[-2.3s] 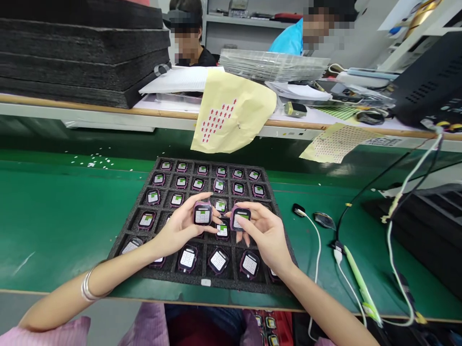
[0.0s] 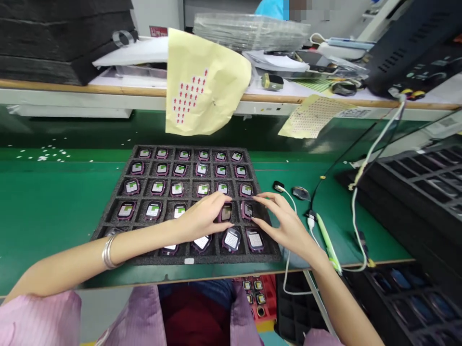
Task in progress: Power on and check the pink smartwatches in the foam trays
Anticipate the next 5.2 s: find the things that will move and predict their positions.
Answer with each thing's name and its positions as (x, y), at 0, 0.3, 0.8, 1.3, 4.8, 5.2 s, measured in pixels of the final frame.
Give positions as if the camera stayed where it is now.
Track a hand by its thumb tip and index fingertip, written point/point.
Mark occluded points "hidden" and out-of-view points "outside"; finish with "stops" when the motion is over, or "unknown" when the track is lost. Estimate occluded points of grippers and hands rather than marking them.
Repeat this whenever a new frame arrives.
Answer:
pink smartwatch: (232, 239) (232, 239) (235, 247) (206, 210) hidden (196, 209)
pink smartwatch: (255, 239) (257, 242) (282, 237) (252, 219) (246, 204) (238, 210)
left hand: (232, 224)/(234, 203) (238, 227)/(238, 209) (228, 250)/(234, 241) (211, 227)/(212, 202) unknown
right hand: (256, 218)/(251, 203) (262, 249)/(252, 232) (275, 256)/(270, 224) (252, 223)/(245, 199) (247, 213)/(249, 183) (237, 211)/(236, 191)

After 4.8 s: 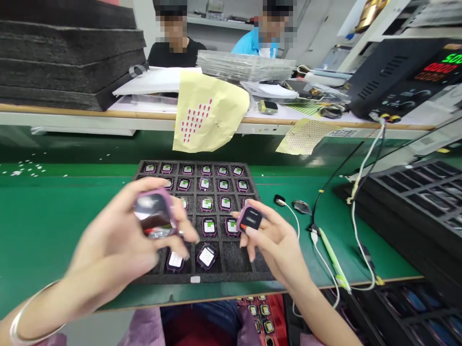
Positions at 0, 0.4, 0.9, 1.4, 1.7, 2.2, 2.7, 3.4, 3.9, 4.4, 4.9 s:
pink smartwatch: hidden (203, 225) (203, 226) (203, 226) (203, 227) (205, 230) (215, 237) (232, 237) hidden hidden hidden
pink smartwatch: (250, 219) (243, 225) (239, 228) (243, 233) (240, 236) (242, 237) (259, 250) (254, 232) (254, 230) hidden hidden
pink smartwatch: (175, 259) (175, 259) (175, 259) (175, 259) (175, 259) (175, 259) (175, 259) (175, 259) (181, 243) (171, 203) (180, 210)
pink smartwatch: (206, 256) (206, 256) (206, 256) (206, 256) (206, 256) (206, 256) (206, 256) (206, 256) (202, 239) (207, 217) (216, 219)
right hand: (252, 228)/(252, 199) (242, 226)/(239, 207) (238, 235)/(237, 206) (248, 230)/(240, 212) (245, 233)/(236, 214) (240, 246)/(239, 214) (261, 260)/(255, 238) (243, 255)/(240, 233) (204, 250)/(206, 233) (216, 227)/(215, 202) (221, 222)/(216, 204)

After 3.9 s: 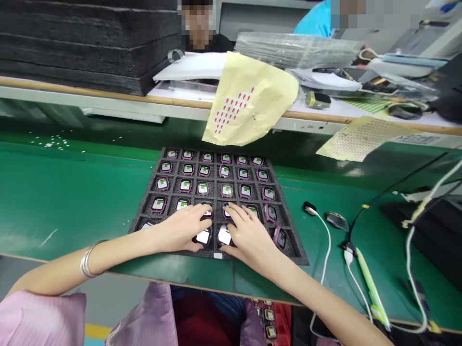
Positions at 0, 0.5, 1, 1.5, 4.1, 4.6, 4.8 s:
pink smartwatch: (204, 235) (203, 192) (216, 203) (215, 208) hidden (219, 218) (218, 218)
pink smartwatch: (224, 235) (240, 215) (254, 220) (255, 225) (252, 222) (253, 226) (252, 226)
left hand: (201, 243)/(207, 229) (224, 215)/(219, 191) (211, 215)/(221, 194) (219, 206)/(225, 200) unknown
right hand: (222, 246)/(227, 229) (243, 227)/(242, 201) (249, 223)/(244, 203) (257, 219)/(247, 208) (249, 230)/(251, 198) (248, 223)/(247, 206) (250, 225)/(247, 209)

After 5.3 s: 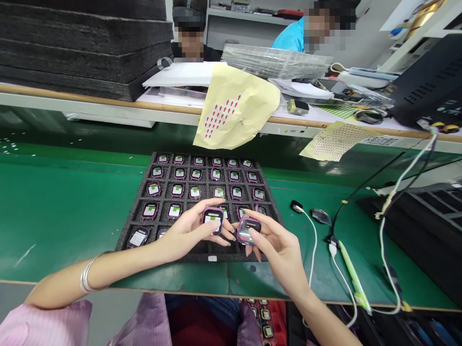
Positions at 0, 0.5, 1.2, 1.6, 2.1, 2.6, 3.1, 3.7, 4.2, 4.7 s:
pink smartwatch: (212, 221) (211, 220) (208, 220) (208, 223) (199, 240) stops
pink smartwatch: (248, 231) (247, 229) (244, 233) (243, 233) (220, 235) stops
pink smartwatch: (138, 237) (138, 237) (138, 237) (138, 237) (138, 237) (136, 238) (133, 238) (126, 236) (149, 232) (180, 226)
pink smartwatch: (162, 234) (162, 234) (162, 234) (162, 234) (162, 234) (162, 234) (162, 234) (162, 234) (159, 249) (216, 234)
left hand: (221, 221)/(227, 202) (226, 234)/(226, 198) (222, 226)/(224, 204) (223, 237)/(225, 203) (199, 249)/(209, 229) (144, 247)/(156, 226) (127, 244)/(142, 233) (132, 245)/(142, 225) unknown
right hand: (249, 229)/(244, 211) (246, 235)/(246, 207) (244, 243)/(242, 213) (239, 248)/(241, 211) (223, 244)/(215, 223) (227, 262)/(228, 232) (226, 268)/(228, 242) (216, 250)/(204, 240) (158, 248)/(161, 238) (213, 252)/(213, 221)

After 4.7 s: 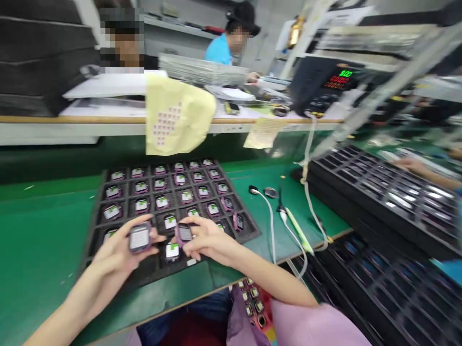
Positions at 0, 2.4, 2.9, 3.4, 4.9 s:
pink smartwatch: (140, 237) hidden hidden hidden (141, 252)
pink smartwatch: (185, 234) hidden hidden (204, 220) (206, 237)

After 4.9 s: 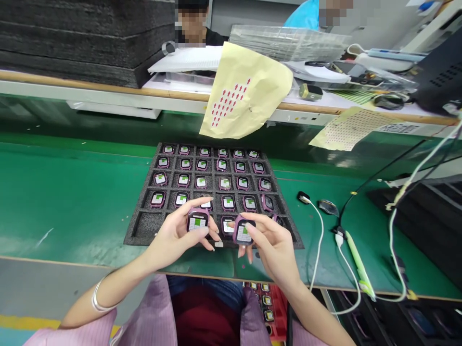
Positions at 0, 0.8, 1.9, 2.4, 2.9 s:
pink smartwatch: (250, 203) (250, 203) hidden (74, 175) hidden
pink smartwatch: (268, 203) (268, 203) hidden (70, 173) hidden
pink smartwatch: (279, 225) (279, 225) hidden (105, 190) hidden
pink smartwatch: (228, 226) hidden hidden (30, 196) hidden
pink smartwatch: (199, 223) (189, 222) (133, 214) outside hidden
pink smartwatch: (245, 232) (232, 232) (158, 216) outside hidden
black foam tray of watches: (213, 191) (213, 191) (175, 174) (18, 170) hidden
left hand: (211, 226)/(212, 198) (202, 231)/(202, 195) (129, 225)/(118, 202) (12, 263)/(24, 248) outside
right hand: (247, 225)/(239, 214) (229, 248)/(229, 210) unknown

